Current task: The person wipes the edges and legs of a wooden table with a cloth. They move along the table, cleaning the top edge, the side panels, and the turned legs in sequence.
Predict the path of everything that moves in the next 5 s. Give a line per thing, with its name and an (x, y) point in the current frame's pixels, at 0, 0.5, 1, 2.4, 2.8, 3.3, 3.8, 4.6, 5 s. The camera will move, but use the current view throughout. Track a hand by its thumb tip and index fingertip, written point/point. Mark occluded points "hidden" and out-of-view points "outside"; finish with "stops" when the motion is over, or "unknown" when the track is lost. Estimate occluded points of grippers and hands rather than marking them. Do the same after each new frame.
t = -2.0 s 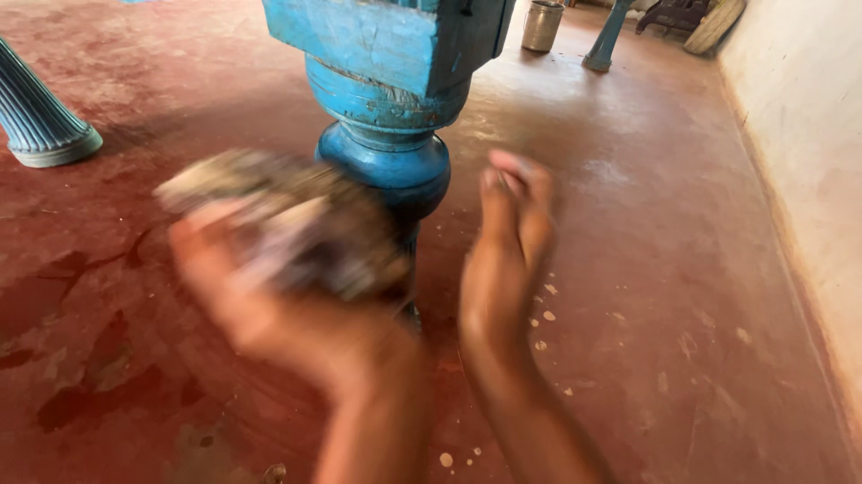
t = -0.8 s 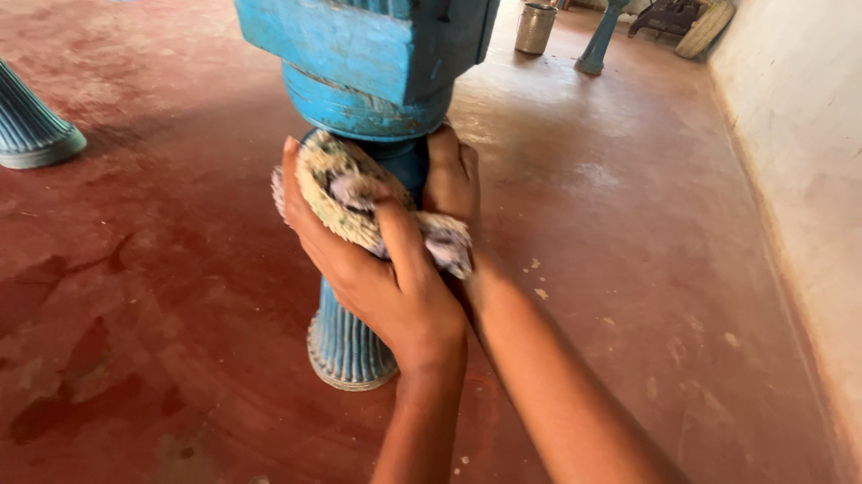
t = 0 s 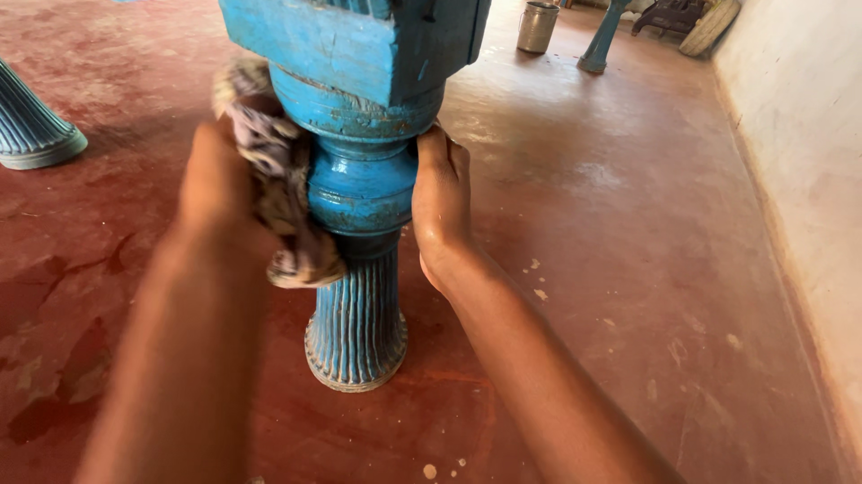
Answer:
mottled beige and purple cleaning cloth: (275, 172) (309, 225) (300, 234) (355, 287) (344, 262) (352, 315) (358, 261) (339, 332) (256, 400)
left hand: (244, 103)/(280, 92) (315, 225)/(280, 196) (273, 173)/(317, 168) (314, 294)/(283, 272) (319, 287)/(276, 229) (316, 328)/(257, 294) (381, 290)/(293, 250) (254, 356)/(304, 322) (193, 388)/(220, 359)
right hand: (430, 123)/(394, 126) (422, 124)/(390, 135) (434, 125)/(398, 126) (424, 281)/(453, 243) (408, 252)/(409, 221) (426, 280)/(418, 260) (425, 168)/(395, 178) (283, 388)/(313, 314) (309, 337)/(322, 301)

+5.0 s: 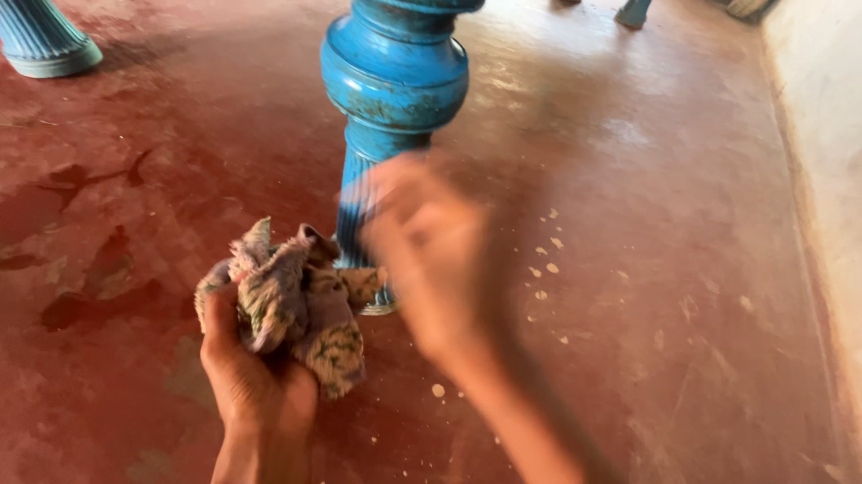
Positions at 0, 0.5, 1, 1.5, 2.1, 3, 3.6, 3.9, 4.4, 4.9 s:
mottled beige and purple cleaning cloth: (290, 298) (346, 194) (334, 233) (323, 254) (319, 171) (388, 268) (463, 269) (468, 186) (457, 220) (453, 172)
left hand: (232, 278)/(255, 258) (404, 212)/(276, 151) (371, 242)/(294, 179) (349, 277)/(317, 210) (330, 176)/(335, 138) (370, 256)/(319, 253) (347, 225)/(330, 210) (397, 115)/(320, 106) (434, 97)/(389, 90) (444, 103)/(396, 88)
right hand: (356, 218)/(366, 190) (355, 121)/(417, 64) (347, 134)/(379, 91) (345, 145)/(360, 129) (349, 150)/(360, 138) (379, 249)/(426, 161) (498, 266)/(487, 246) (498, 170)/(496, 141) (481, 170)/(457, 159) (500, 137)/(507, 107)

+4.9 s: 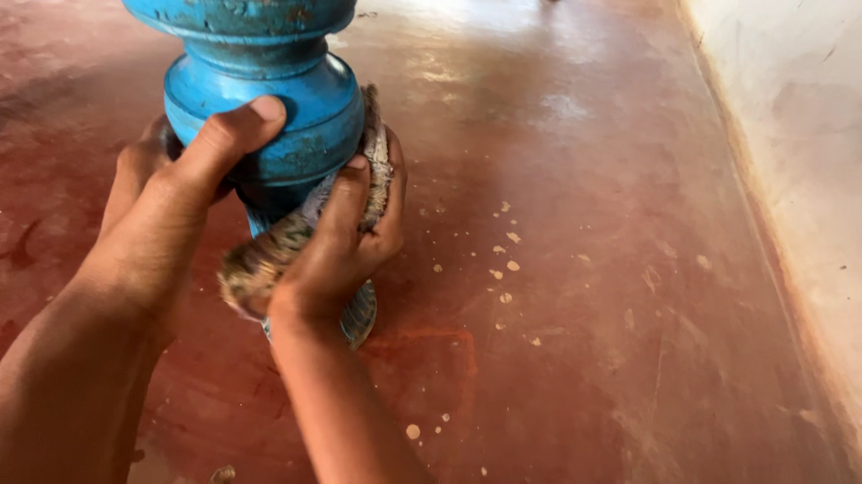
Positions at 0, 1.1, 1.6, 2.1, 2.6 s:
mottled beige and purple cleaning cloth: (317, 212) (346, 282) (313, 278) (312, 264) (319, 284)
left hand: (269, 133)/(237, 112) (223, 109)/(245, 74) (210, 102)/(260, 78) (231, 232)/(239, 191) (223, 305)/(219, 262)
right hand: (362, 162)/(375, 120) (358, 247)/(360, 221) (334, 227)/(349, 191) (323, 247)/(349, 203) (340, 257)/(343, 225)

